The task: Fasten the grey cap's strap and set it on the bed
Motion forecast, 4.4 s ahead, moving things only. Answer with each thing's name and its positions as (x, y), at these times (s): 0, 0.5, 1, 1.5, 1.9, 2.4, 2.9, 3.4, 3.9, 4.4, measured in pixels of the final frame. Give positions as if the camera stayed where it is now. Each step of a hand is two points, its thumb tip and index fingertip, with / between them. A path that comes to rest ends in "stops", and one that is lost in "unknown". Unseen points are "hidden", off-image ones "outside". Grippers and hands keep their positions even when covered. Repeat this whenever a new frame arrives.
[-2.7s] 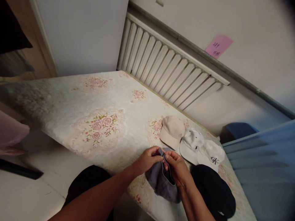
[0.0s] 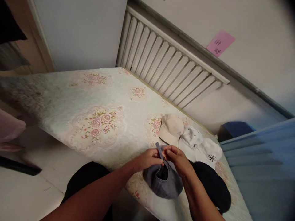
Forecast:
left hand: (164, 163)/(167, 159) (165, 164)/(166, 160) (163, 165)/(165, 162) (164, 165)/(166, 163) (161, 162)/(163, 163) (161, 161)/(162, 160) (161, 162)/(162, 161) (161, 164)/(165, 165) (163, 162)/(169, 167) (163, 158)/(166, 166)
right hand: (166, 150)/(164, 151) (165, 161)/(164, 156) (168, 158)/(166, 156) (170, 166)/(168, 160) (170, 167)/(168, 162) (173, 168)/(171, 164) (173, 169)/(171, 166) (171, 170)/(169, 168) (171, 170)/(168, 169) (170, 171)/(169, 171)

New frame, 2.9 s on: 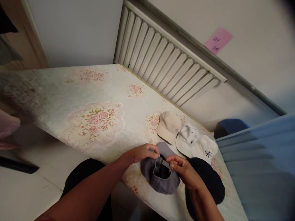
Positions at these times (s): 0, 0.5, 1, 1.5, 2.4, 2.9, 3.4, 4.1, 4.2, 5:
left hand: (158, 158)/(159, 157) (159, 159)/(162, 160) (161, 157)/(166, 163) (160, 154)/(163, 161) (160, 164)/(165, 164) (159, 166)/(164, 167) (160, 166)/(163, 166) (160, 164)/(163, 164) (159, 163)/(163, 163) (158, 157)/(161, 156)
right hand: (170, 164)/(168, 162) (168, 165)/(166, 163) (168, 165)/(166, 164) (167, 166)/(166, 166) (167, 167)/(165, 167) (167, 168)/(165, 169) (168, 168)/(166, 170) (172, 168)/(170, 169) (173, 169)/(170, 168) (180, 168)/(178, 166)

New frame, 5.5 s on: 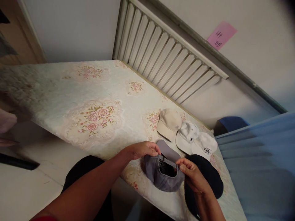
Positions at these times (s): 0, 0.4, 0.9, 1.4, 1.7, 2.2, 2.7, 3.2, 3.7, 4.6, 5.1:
left hand: (157, 156)/(160, 155) (158, 157)/(161, 155) (158, 158)/(161, 157) (159, 157)/(162, 157) (160, 149)/(160, 160) (162, 156)/(158, 164) (161, 160)/(156, 164) (160, 159)/(156, 161) (160, 161)/(158, 162) stops
right hand: (180, 166)/(178, 164) (179, 167)/(177, 165) (171, 162)/(168, 162) (161, 161)/(163, 167) (162, 161)/(165, 167) (160, 163)/(162, 166) (160, 162)/(162, 166) (162, 163)/(161, 160) (170, 162)/(170, 155) (178, 184)/(176, 181) (177, 182)/(175, 178)

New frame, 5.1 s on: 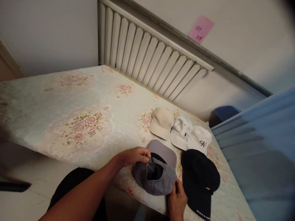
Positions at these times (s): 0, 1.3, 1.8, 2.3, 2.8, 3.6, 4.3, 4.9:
grey baseball cap: (156, 169) (155, 170) (155, 170) (154, 170) (157, 166) (146, 145) (146, 143) (146, 142)
left hand: (150, 162)/(149, 163) (150, 163)/(149, 163) (150, 164)/(149, 163) (149, 165)/(149, 164) (148, 174)/(148, 171) (148, 159)/(148, 157) (149, 153)/(147, 153) (149, 155)/(148, 154)
right hand: (173, 182)/(172, 178) (172, 182)/(171, 177) (172, 182)/(172, 177) (173, 165)/(170, 167) (174, 155)/(173, 157) (154, 127)/(152, 126) (160, 160)/(159, 158) (152, 153)/(151, 156)

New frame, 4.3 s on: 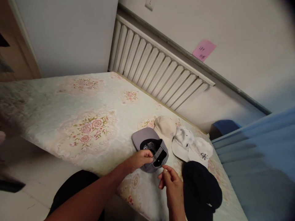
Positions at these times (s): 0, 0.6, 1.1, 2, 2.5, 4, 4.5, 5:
grey baseball cap: (151, 150) (151, 149) (150, 149) (152, 151) (152, 151) (158, 160) (158, 160) (153, 157)
left hand: (154, 161)/(152, 160) (154, 163)/(152, 161) (154, 167)/(152, 165) (148, 151)/(146, 154) unknown
right hand: (165, 169)/(162, 166) (156, 161)/(155, 164) (158, 161)/(159, 166) (160, 163)/(165, 173) (163, 164)/(167, 174) (170, 146)/(169, 145) (168, 146)/(168, 147) (171, 174)/(169, 172)

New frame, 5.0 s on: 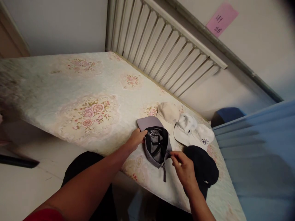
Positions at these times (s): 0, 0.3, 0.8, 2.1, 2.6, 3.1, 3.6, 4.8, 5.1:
grey baseball cap: (155, 141) (156, 140) (155, 139) (163, 154) (163, 153) (164, 154) stops
left hand: (148, 131)/(148, 131) (146, 131)/(145, 131) (163, 175)/(161, 171) (168, 182)/(167, 181) (165, 181)/(165, 179) (167, 183)/(167, 181) (165, 185)/(167, 179) (169, 188)/(170, 186) (167, 186)/(167, 182)
right hand: (173, 156)/(170, 154) (169, 167)/(168, 168) (166, 176)/(164, 173) (174, 191)/(172, 188) (170, 190)/(171, 189) (169, 196)/(168, 197) (172, 191)/(171, 199) (175, 191)/(171, 196) (176, 197)/(171, 191)

